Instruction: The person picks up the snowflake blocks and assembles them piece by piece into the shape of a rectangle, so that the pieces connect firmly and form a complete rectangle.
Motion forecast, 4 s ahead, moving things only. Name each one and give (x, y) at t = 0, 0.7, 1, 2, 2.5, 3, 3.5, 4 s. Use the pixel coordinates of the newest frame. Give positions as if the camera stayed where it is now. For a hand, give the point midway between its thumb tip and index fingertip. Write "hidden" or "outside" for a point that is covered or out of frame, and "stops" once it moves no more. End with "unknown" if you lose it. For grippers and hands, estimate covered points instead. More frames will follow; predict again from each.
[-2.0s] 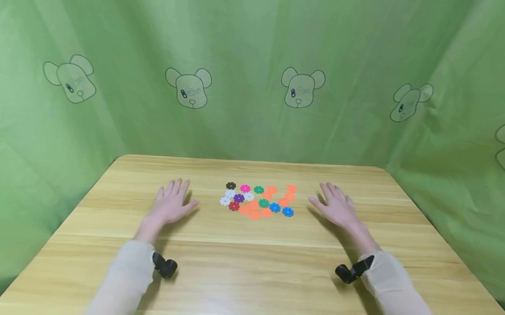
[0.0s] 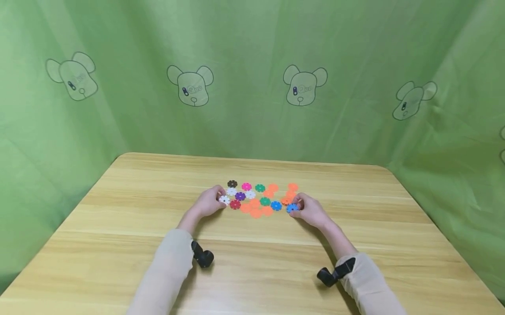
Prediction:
white snowflake block: (225, 200) (230, 200) (241, 202) (251, 208) (252, 209) (252, 211) stops
blue snowflake block: (292, 208) (288, 204) (276, 203) (264, 208) (263, 210) (263, 211) (260, 214) (260, 215)
left hand: (239, 200) (244, 199) (254, 201) (264, 207) (265, 208) (264, 210) stops
right hand: (303, 207) (296, 204) (287, 201) (277, 208) (275, 211) (274, 213) (274, 216) (273, 217)

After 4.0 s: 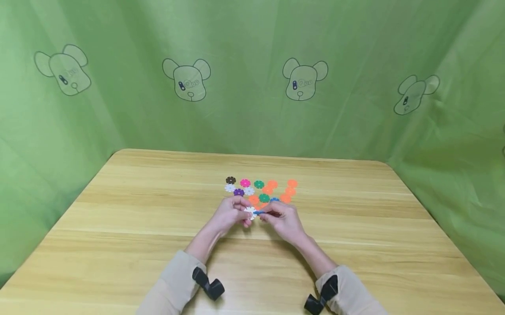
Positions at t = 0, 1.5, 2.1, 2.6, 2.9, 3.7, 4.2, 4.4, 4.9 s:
orange snowflake block: (286, 198) (286, 198) (286, 198) (286, 198) (289, 200) (277, 209) (269, 209) stops
right hand: (272, 214) (300, 196) (299, 196) (295, 197) (298, 200) (289, 209) (280, 206) stops

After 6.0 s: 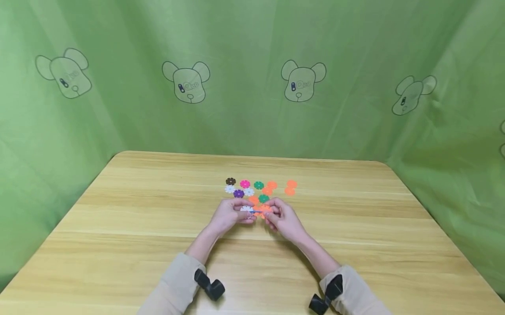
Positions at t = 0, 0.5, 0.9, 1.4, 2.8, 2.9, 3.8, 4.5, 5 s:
orange snowflake block: (290, 191) (290, 191) (290, 191) (290, 191) (290, 190) (290, 190) (285, 205) (267, 211) (266, 210)
right hand: (276, 210) (274, 210) (275, 210) (275, 212) (303, 190) (302, 190) (298, 202) (280, 210) (280, 212)

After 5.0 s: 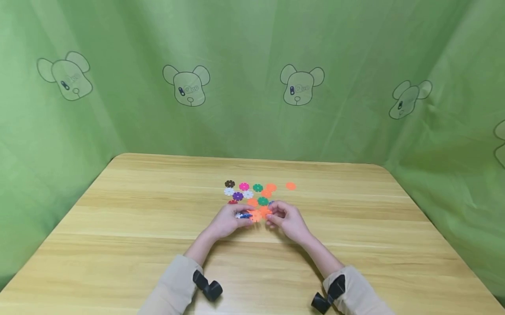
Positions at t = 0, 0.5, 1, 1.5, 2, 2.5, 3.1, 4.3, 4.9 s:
orange snowflake block: (290, 186) (290, 186) (290, 186) (290, 186) (290, 186) (290, 186) (290, 185) (294, 192) (282, 202)
right hand: (279, 214) (279, 216) (278, 217) (276, 218) (284, 213) (306, 186) (304, 182) (306, 191) (292, 202)

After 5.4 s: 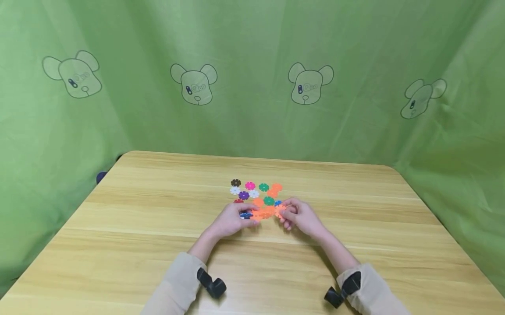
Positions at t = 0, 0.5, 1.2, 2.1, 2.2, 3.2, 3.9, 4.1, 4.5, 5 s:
orange snowflake block: (257, 214) (256, 213) (256, 213) (255, 213) (255, 212) (252, 218) (249, 220) stops
orange snowflake block: (267, 214) (266, 213) (265, 213) (264, 213) (264, 212) (261, 218) (255, 220) stops
orange snowflake block: (280, 210) (276, 212) (274, 211) (274, 212) (274, 212) (269, 217) (262, 220) stops
right hand: (292, 209) (287, 210) (287, 208) (286, 211) (286, 210) (281, 213) (276, 218) (278, 217) (294, 204) (293, 201)

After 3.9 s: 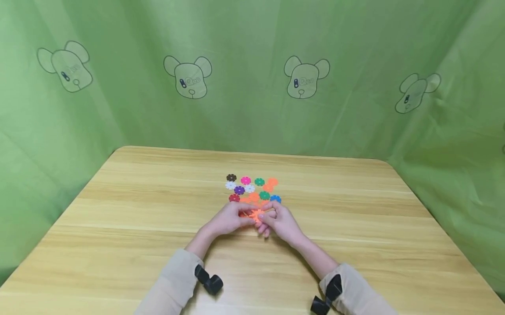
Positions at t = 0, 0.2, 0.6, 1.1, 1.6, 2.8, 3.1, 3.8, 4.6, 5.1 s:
blue snowflake block: (275, 199) (275, 199) (275, 199) (274, 199) (278, 201) (266, 212) (265, 211) (266, 214) (262, 215) (261, 217)
right hand: (272, 213) (273, 212) (290, 198) (288, 195) (290, 199) (279, 211) stops

